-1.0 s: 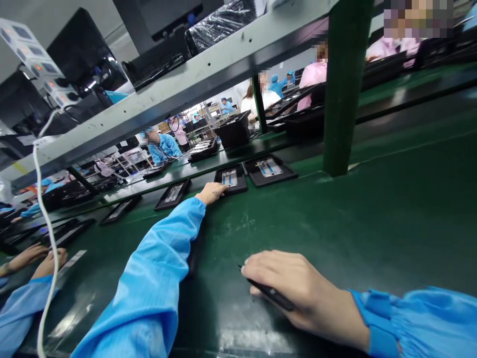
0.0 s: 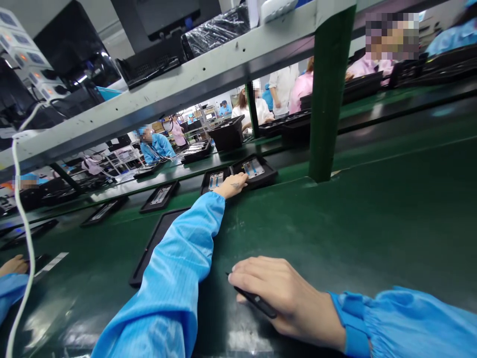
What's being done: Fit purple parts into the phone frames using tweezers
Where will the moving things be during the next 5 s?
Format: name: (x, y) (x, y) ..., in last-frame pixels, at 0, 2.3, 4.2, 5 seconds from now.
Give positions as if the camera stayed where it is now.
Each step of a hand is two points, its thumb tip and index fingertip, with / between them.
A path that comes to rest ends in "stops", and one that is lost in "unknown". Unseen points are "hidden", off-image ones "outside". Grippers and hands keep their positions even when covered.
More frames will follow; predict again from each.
black phone tray: (254, 172) (240, 306) stops
silver phone frame with blue strips: (253, 169) (223, 295) stops
left hand: (248, 188)/(247, 181) (161, 240)/(171, 235) (171, 239)/(171, 243) (168, 242)/(172, 242)

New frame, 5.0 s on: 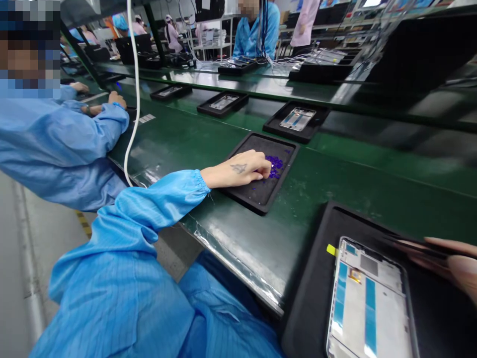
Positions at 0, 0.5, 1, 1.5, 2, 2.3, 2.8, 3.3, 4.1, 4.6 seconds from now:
silver phone frame with blue strips: (370, 306) (370, 306) (370, 306) (370, 306) (370, 306) (370, 306) (370, 306) (370, 306) (370, 306) (382, 336)
tiny purple part: hidden hidden hidden (399, 268) (380, 264) (380, 264) (383, 264) (384, 264) (385, 263) hidden
left hand: (260, 175)/(264, 178) (256, 181)/(253, 183) (279, 189)/(280, 196) (402, 274)/(391, 264) (377, 264)/(383, 264) (375, 266)/(384, 265) (375, 264)/(390, 258) (374, 255)/(374, 246) (378, 262)/(376, 261) outside

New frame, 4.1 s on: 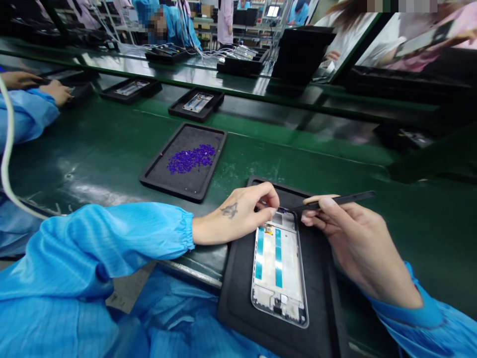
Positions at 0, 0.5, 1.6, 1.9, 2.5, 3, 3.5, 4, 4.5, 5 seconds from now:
black tweezers: (329, 203) (329, 196) (314, 196) (313, 197) (314, 198) (313, 198) (315, 200) (316, 200) (314, 201) (330, 194)
silver phone frame with blue strips: (279, 266) (281, 262) (293, 263) (292, 262) (291, 263) (290, 262) (289, 262) (289, 261) (289, 261) (290, 268)
tiny purple part: (279, 209) hidden (272, 207) (271, 207) (271, 205) (271, 205) (271, 205) (272, 206) (272, 206) hidden
left hand: (275, 210)/(274, 209) (277, 335)/(295, 310) outside/(284, 283) (295, 356)/(287, 285) outside/(289, 287) outside/(290, 289) outside/(287, 288) outside/(287, 286) (291, 350)/(287, 282) (273, 328)/(281, 289)
right hand: (317, 195)/(307, 202) (315, 189)/(308, 199) (294, 196)/(289, 200) (293, 197)/(287, 200) (294, 197)/(287, 198) (294, 198)/(287, 198) (293, 198)/(286, 201) (294, 198)/(287, 199) (292, 199)/(287, 202) (310, 191)/(297, 192)

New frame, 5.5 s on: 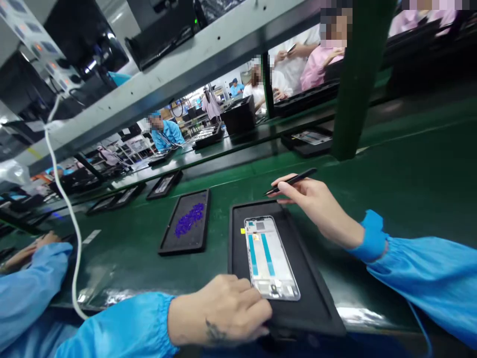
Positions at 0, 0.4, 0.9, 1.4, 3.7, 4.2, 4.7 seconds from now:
black tweezers: (291, 182) (279, 245) (276, 290) hidden hidden hidden hidden
black phone tray: (277, 264) (245, 184) (238, 163) (137, 196) stops
silver phone frame with blue strips: (268, 257) (241, 183) (236, 162) (137, 195) stops
black phone tray: (308, 141) (308, 141) (308, 141) (304, 145) (275, 274) stops
silver phone frame with blue strips: (309, 138) (309, 138) (309, 138) (305, 141) (251, 253) stops
left hand: (270, 332)/(254, 313) (237, 205)/(235, 199) (234, 175)/(232, 169) (306, 163)/(305, 155) unknown
right hand: (275, 181)/(272, 186) (269, 245)/(257, 242) (269, 277)/(260, 283) (261, 286)/(265, 288) unknown

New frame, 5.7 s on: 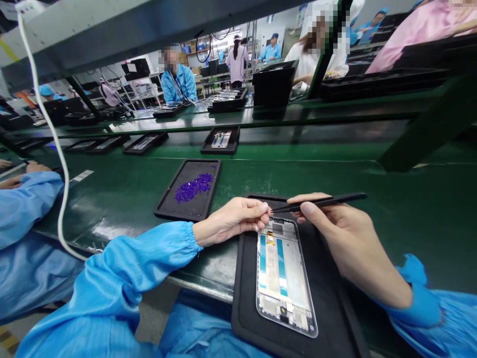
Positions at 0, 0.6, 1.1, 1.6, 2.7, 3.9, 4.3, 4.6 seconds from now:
black tweezers: (319, 203) (313, 203) (318, 195) (299, 194) (292, 201) (296, 201) stops
silver phone frame with blue strips: (284, 275) (284, 275) (284, 275) (284, 272) (286, 263) stops
left hand: (273, 206)/(271, 215) (277, 208)/(268, 219) (271, 200)/(269, 216) (283, 339)/(302, 307) (279, 290)/(280, 287) stops
right hand: (298, 200)/(287, 202) (293, 201)/(283, 207) (304, 192)/(295, 198) (287, 191)/(287, 198) (278, 203)/(277, 207) (280, 204)/(278, 205) (281, 207)/(279, 210) (280, 208)/(280, 214)

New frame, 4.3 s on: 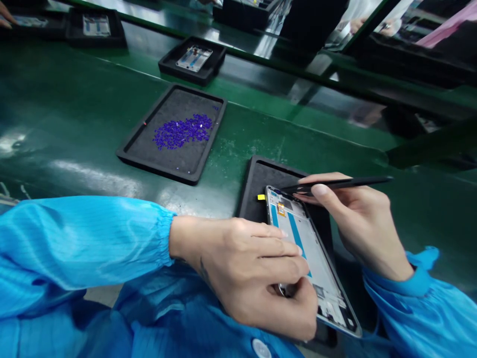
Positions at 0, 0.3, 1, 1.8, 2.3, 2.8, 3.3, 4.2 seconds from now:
silver phone frame with blue strips: (306, 254) (306, 253) (295, 258) (295, 257) (299, 259) (295, 258) stops
left hand: (309, 296)/(294, 280) (308, 299)/(294, 280) (297, 315)/(282, 291) (304, 345)/(284, 290) outside/(288, 289) outside/(284, 287) outside/(283, 288) outside/(283, 288)
right hand: (310, 183)/(300, 185) (307, 184)/(298, 189) (318, 172)/(309, 179) (318, 172)/(309, 178) (318, 172)/(307, 178) (309, 182)/(300, 184) stops

